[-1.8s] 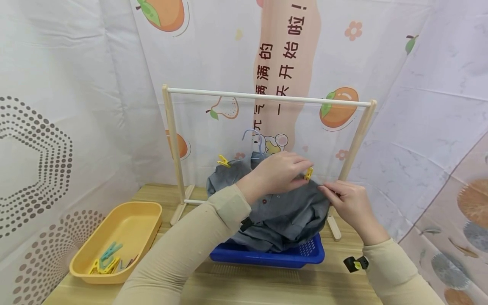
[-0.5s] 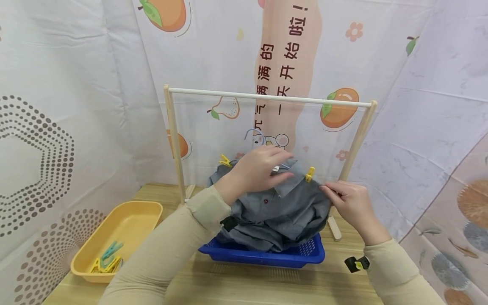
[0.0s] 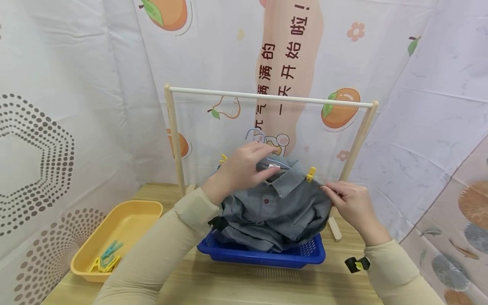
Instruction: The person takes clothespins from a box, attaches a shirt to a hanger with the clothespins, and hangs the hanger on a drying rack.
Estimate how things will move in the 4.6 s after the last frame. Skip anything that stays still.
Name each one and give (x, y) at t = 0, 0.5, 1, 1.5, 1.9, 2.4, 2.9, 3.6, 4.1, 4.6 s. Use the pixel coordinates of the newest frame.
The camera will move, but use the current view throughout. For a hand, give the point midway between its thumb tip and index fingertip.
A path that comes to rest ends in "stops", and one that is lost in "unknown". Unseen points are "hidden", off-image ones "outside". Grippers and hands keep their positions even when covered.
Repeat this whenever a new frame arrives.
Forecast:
left hand: (278, 161) (258, 157) (240, 156) (226, 158) (220, 160) (213, 166) (209, 175) (210, 189) (209, 201) (210, 212)

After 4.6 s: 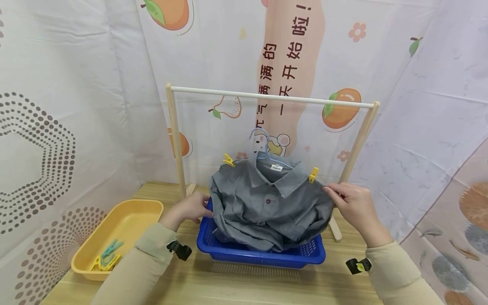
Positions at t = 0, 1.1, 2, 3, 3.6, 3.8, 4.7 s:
gray shirt clipped to a hanger: (271, 204) (277, 202) (290, 201) (311, 186) stops
blue plastic basket: (262, 247) (271, 247) (290, 247) (289, 242) stops
left hand: (211, 211) (218, 214) (233, 220) stops
right hand: (325, 191) (332, 188) (348, 184) (386, 174) stops

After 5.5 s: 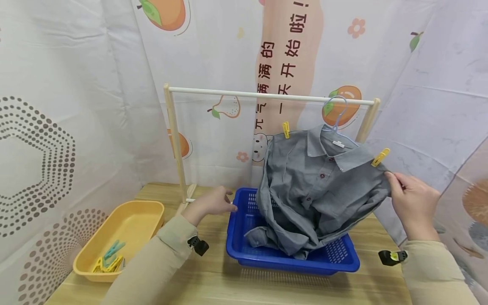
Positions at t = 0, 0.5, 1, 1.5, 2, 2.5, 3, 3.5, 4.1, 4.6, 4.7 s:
left hand: (233, 203) (238, 185) (243, 179) (256, 182) (271, 197) (282, 220) (288, 226) (289, 227) (289, 229) (291, 235) (292, 235)

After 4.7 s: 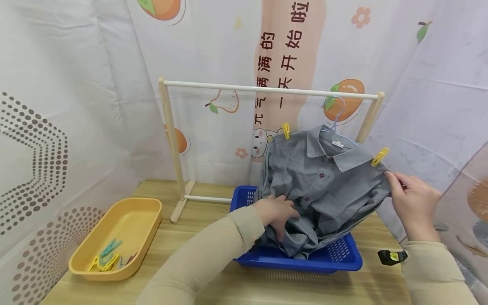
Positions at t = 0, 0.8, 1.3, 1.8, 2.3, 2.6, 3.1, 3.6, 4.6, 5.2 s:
left hand: (292, 233) (291, 238) (287, 238) (284, 233) (284, 227) (278, 235) (278, 235) (277, 229) (280, 217) (282, 210)

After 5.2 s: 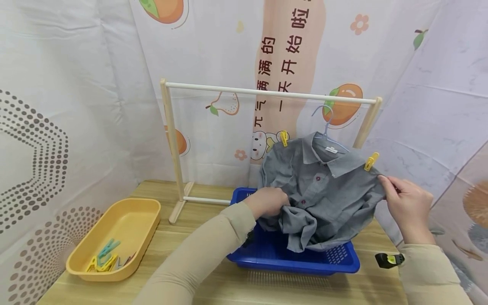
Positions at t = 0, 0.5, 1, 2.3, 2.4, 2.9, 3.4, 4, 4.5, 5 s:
gray shirt clipped to a hanger: (316, 190) (316, 188) (318, 186) (314, 183) (313, 183) (308, 179) (297, 176) (285, 175) (271, 174) (256, 173)
left hand: (280, 212) (278, 204) (282, 193) (274, 176) (273, 174) (263, 167) (251, 161) (238, 159) (223, 158) (211, 158)
right hand: (385, 179) (384, 179) (385, 179) (379, 180) (378, 180) (371, 179) (361, 178) (345, 175) (331, 174) (313, 171)

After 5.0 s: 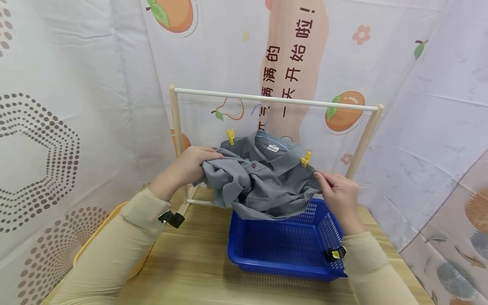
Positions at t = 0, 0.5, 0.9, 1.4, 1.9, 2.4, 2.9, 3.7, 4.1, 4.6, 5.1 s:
gray shirt clipped to a hanger: (260, 176) (245, 176) (234, 177) (228, 181) (224, 190) (223, 193) (219, 203) stops
left hand: (216, 161) (199, 162) (188, 161) (178, 170) (178, 185) (181, 194) (185, 191) (186, 168) (183, 156) (179, 140) (172, 133)
right hand: (316, 175) (300, 176) (288, 177) (281, 180) (277, 182) (277, 183) stops

